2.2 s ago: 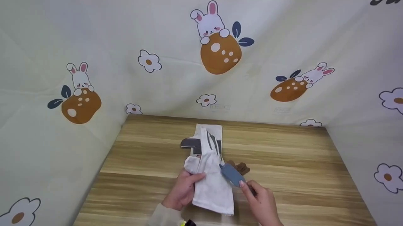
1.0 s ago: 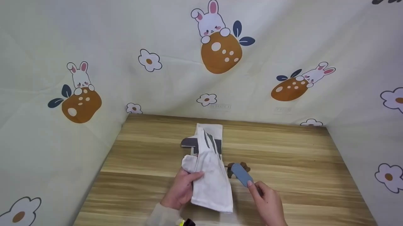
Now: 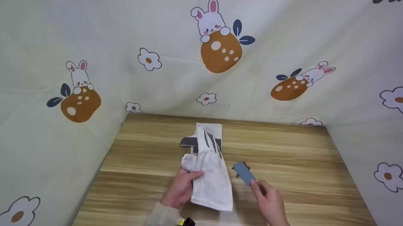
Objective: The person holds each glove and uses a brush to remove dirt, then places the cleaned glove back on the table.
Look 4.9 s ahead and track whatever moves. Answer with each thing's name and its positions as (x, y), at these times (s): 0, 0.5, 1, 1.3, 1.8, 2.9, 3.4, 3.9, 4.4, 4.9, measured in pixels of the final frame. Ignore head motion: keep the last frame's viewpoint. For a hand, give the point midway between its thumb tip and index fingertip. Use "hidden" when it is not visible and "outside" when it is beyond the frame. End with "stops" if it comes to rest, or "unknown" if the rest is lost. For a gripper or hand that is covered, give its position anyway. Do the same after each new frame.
blue-gray cleaning brush: (247, 177) (235, 177) (242, 175) (236, 177) (235, 178) (241, 175) (240, 176) (241, 176) (240, 177) (241, 174)
right hand: (249, 186) (237, 186) (243, 184) (239, 187) (239, 186) (243, 185) (241, 187) (239, 187) (235, 189) (234, 186)

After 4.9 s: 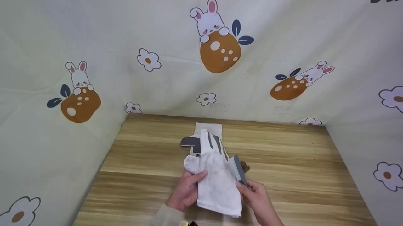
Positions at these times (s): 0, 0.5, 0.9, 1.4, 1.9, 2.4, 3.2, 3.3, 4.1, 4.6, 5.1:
white and gray work glove: (217, 174) (220, 173) (221, 167) (221, 162) (226, 169) (226, 190) (225, 188) (225, 187) stops
blue-gray cleaning brush: (241, 174) (249, 167) (254, 166) (253, 167) (255, 165) (254, 165) (257, 166) (257, 166) (260, 166) (257, 166) (256, 166)
brown mud patch: hidden hidden hidden hidden (222, 186) (223, 177) (225, 175) (226, 175) (228, 173) stops
left hand: (204, 167) (205, 166) (205, 167) (204, 170) (207, 177) (208, 184) (203, 163) (204, 165) (202, 170) (213, 175) (211, 175)
right hand: (234, 186) (239, 180) (240, 177) (240, 178) (242, 177) (240, 179) (241, 179) (242, 179) (245, 178) stops

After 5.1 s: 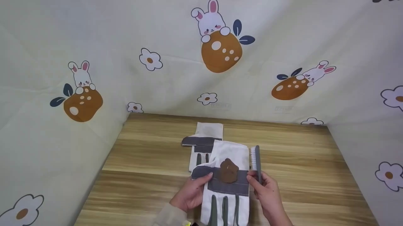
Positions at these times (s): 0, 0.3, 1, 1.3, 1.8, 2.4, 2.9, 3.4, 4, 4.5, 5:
blue-gray cleaning brush: (257, 166) (254, 167) (242, 176) (240, 178) (238, 179) (233, 183) (231, 184) (229, 185) (229, 186) (233, 184) (237, 182)
right hand: (245, 177) (245, 177) (241, 184) (240, 186) (238, 187) (232, 191) (231, 192) (229, 196) (231, 195) (234, 192) (237, 190)

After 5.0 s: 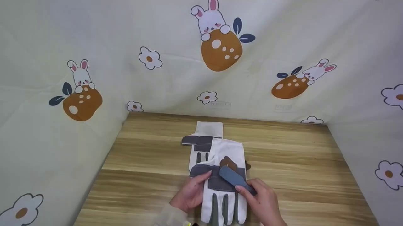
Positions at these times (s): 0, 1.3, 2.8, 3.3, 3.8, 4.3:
blue-gray cleaning brush: (237, 181) (232, 183) (231, 184) (237, 180) (239, 178) (228, 185)
right hand: (238, 189) (234, 191) (232, 193) (238, 189) (240, 187) (230, 193)

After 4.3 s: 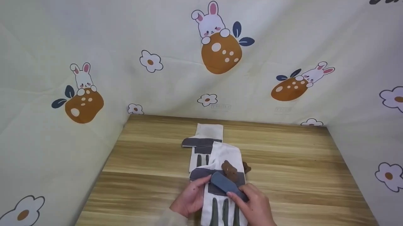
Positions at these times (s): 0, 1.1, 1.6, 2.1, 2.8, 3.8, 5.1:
blue-gray cleaning brush: (228, 186) (240, 180) (241, 179) (233, 185) (237, 181) (241, 180) (241, 180)
right hand: (230, 195) (241, 189) (242, 188) (234, 193) (238, 191) stops

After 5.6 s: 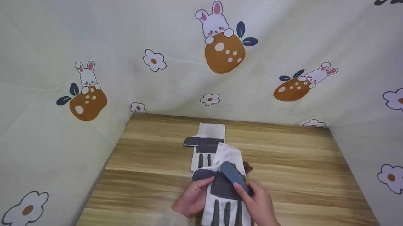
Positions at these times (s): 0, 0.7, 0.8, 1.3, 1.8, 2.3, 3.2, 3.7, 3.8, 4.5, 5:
blue-gray cleaning brush: (236, 178) (240, 177) (240, 177) (244, 178) (245, 179) (246, 178) (246, 180) (247, 180) (247, 180) (242, 181) (241, 180)
right hand: (235, 188) (240, 186) (240, 185) (243, 187) (244, 188) (246, 188) (246, 191) (247, 190) (248, 190) (242, 191) (242, 191)

